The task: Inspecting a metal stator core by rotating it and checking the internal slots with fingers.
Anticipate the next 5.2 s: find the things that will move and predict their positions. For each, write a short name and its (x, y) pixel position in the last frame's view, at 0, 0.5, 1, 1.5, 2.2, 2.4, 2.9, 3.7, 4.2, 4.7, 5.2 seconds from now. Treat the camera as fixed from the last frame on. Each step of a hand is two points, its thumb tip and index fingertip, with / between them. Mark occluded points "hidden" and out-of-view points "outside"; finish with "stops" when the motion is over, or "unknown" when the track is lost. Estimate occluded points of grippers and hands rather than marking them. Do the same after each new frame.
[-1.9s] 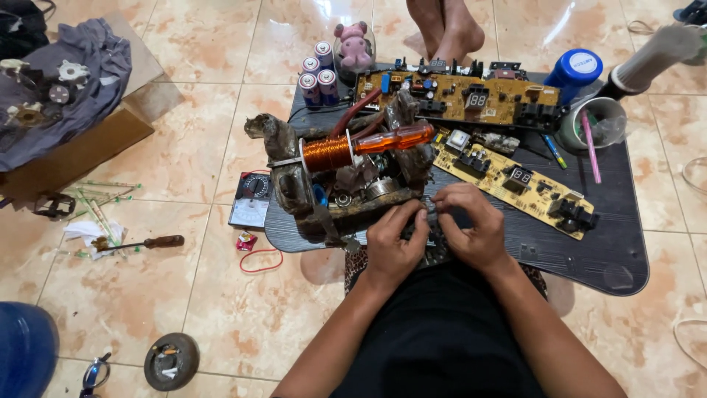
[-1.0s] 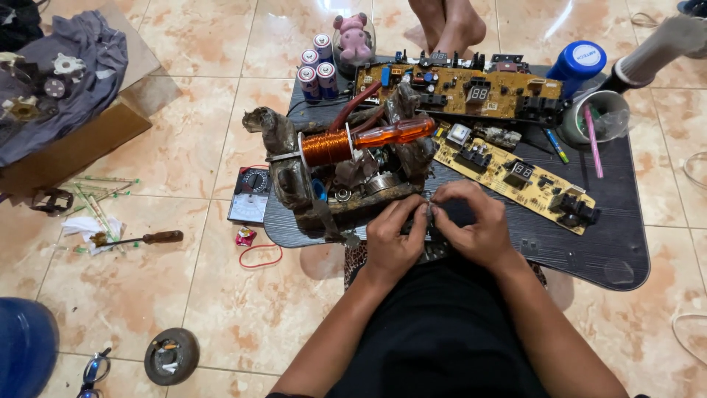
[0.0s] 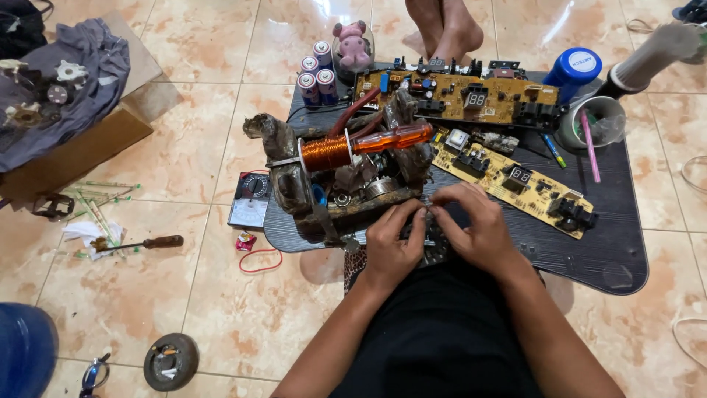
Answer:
dark square metal stator core: (432, 234) (433, 235) (432, 235) (427, 254) (421, 260) (420, 266) (419, 273) (405, 250) (410, 246) (414, 242) (424, 238)
left hand: (421, 210)/(426, 202) (421, 209)/(424, 206) (419, 208)/(423, 203) (396, 223)/(406, 210) (415, 253)/(415, 239) (410, 255)/(414, 235) (408, 259)/(413, 239) (378, 246)/(388, 238) (386, 242)/(393, 228) (391, 242)/(396, 224) (406, 257)/(406, 228)
right hand: (434, 205)/(431, 202) (433, 209)/(429, 203) (430, 235)/(431, 194) (432, 244)/(431, 217) (430, 248)/(427, 219) (424, 252)/(411, 239) (426, 247)/(425, 246) (408, 264)/(404, 252) (405, 259)/(404, 240) (415, 252)/(408, 239) (420, 256)/(419, 239)

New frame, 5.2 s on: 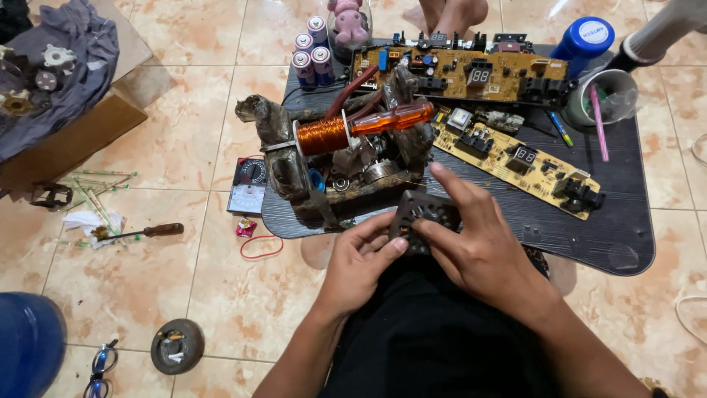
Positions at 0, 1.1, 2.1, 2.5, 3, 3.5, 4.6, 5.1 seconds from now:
dark square metal stator core: (424, 222) (418, 219) (429, 247) (423, 250) (413, 237) (411, 236) (411, 223) (419, 222)
left hand: (406, 242)/(406, 213) (400, 239)/(410, 215) (406, 249)/(422, 232) (406, 246)/(421, 235) (403, 245)/(411, 239) (384, 238)/(399, 221) (396, 234)/(403, 215) (400, 229)/(408, 213)
right hand: (421, 241)/(419, 224) (423, 244)/(409, 224) (439, 230)/(429, 209) (420, 238)/(440, 226) (407, 252)/(414, 240) (424, 258)/(413, 243) (411, 243)/(415, 233) (422, 231)/(434, 229)

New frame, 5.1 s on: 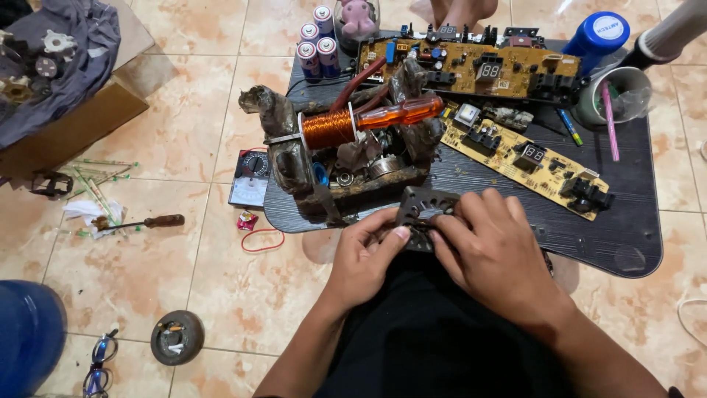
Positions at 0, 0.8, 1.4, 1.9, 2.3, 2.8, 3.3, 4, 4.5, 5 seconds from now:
dark square metal stator core: (425, 219) (447, 225) (456, 228) (456, 218) (454, 215) (452, 213) (445, 209) (435, 234) (416, 229) (416, 228)
left hand: (406, 226)/(415, 210) (421, 244)/(425, 226) (433, 266)/(432, 223) (431, 249)/(431, 211) (432, 248)/(432, 215) (430, 241)/(427, 222) (423, 236)/(423, 214) (421, 248)/(424, 208) (398, 234)/(399, 211) (395, 239)/(397, 211)
right hand: (428, 229)/(441, 227) (447, 232)/(440, 230) (449, 234)/(445, 229) (453, 230)/(449, 226) (453, 230)/(447, 226) (446, 228)/(448, 229) (430, 233)/(432, 231) (426, 228)/(426, 221) (422, 238)/(417, 233) (417, 238)/(417, 233)

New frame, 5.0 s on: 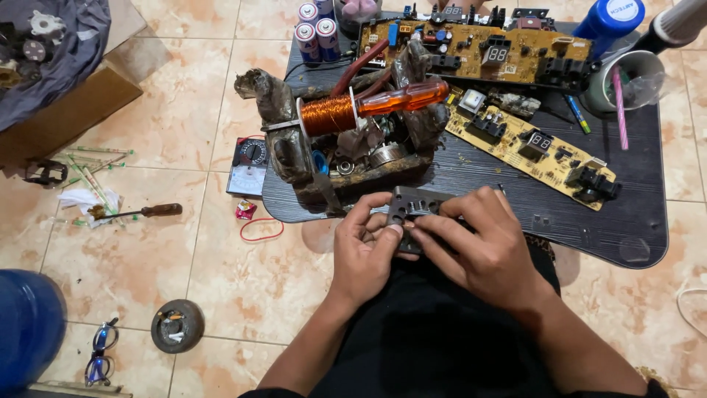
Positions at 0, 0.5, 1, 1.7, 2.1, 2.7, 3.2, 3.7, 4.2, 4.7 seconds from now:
dark square metal stator core: (419, 219) (421, 226) (419, 226) (427, 218) (431, 214) (429, 213) (430, 215) (425, 214) (433, 221) (423, 233)
left hand: (396, 229)/(398, 201) (412, 235)/(414, 207) (396, 223)/(405, 207) (397, 226)/(403, 196) (405, 227)/(410, 201) (400, 223)/(403, 196) (403, 221)/(408, 197) (406, 219)/(410, 196) (418, 228)/(425, 202) (418, 231)/(420, 201)
right hand: (420, 229)/(420, 224) (425, 216)/(423, 215) (418, 234)/(418, 231) (418, 222)/(424, 220) (427, 225)/(426, 221) (432, 223)/(424, 213) (433, 215)/(437, 218) (427, 221)/(422, 219) (427, 206)/(427, 201) (412, 213)/(412, 208)

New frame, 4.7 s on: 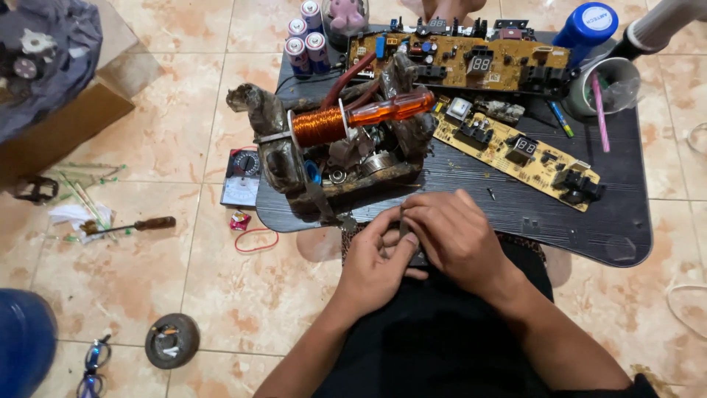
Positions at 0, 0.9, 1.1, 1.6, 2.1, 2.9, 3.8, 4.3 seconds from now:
dark square metal stator core: (415, 239) (406, 216) (403, 217) (406, 216) (419, 219) (410, 215) (438, 242) (438, 240)
left hand: (411, 237)/(412, 208) (384, 221)/(390, 190) (377, 222)/(385, 190) (386, 238)/(387, 189) (403, 242)/(402, 195) (399, 237)/(393, 193) (392, 239)/(392, 223) (358, 329)/(329, 232)
right hand: (404, 219)/(403, 215) (411, 235)/(405, 226) (404, 233)/(398, 220) (398, 231)/(398, 220) (418, 231)/(414, 227) (413, 235)/(408, 233) (459, 206)/(456, 210) (464, 209)/(464, 204)

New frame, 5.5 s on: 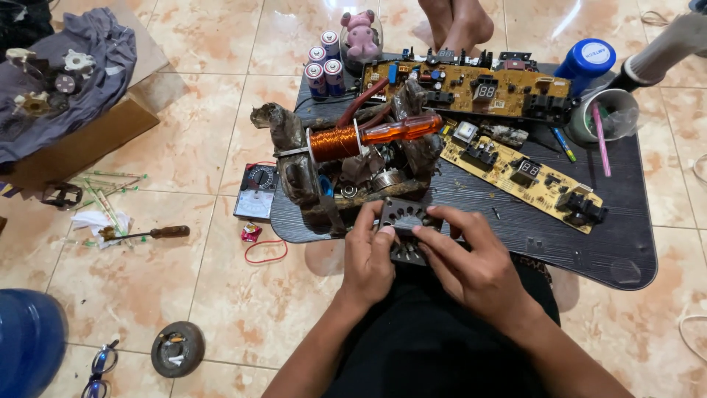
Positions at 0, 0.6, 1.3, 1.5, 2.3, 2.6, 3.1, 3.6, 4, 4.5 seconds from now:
dark square metal stator core: (412, 230) (420, 226) (435, 224) (426, 223) (430, 225) (426, 237) (421, 244) (417, 233) (416, 227) (441, 232)
left hand: (385, 229)/(397, 208) (398, 234)/(406, 198) (419, 245)/(411, 218) (409, 240)/(404, 219) (413, 241)/(413, 221) (419, 249)/(422, 225) (413, 247)/(419, 234) (388, 230)/(397, 224) (393, 229)/(401, 206) (422, 249)/(424, 209)
right hand: (423, 240)/(415, 228) (407, 251)/(412, 229) (411, 245)/(425, 226) (406, 257)/(420, 222) (428, 237)/(423, 235) (428, 237)/(422, 232) (421, 235)/(421, 232) (406, 244)/(409, 231) (404, 241)/(411, 227) (416, 250)/(433, 236)

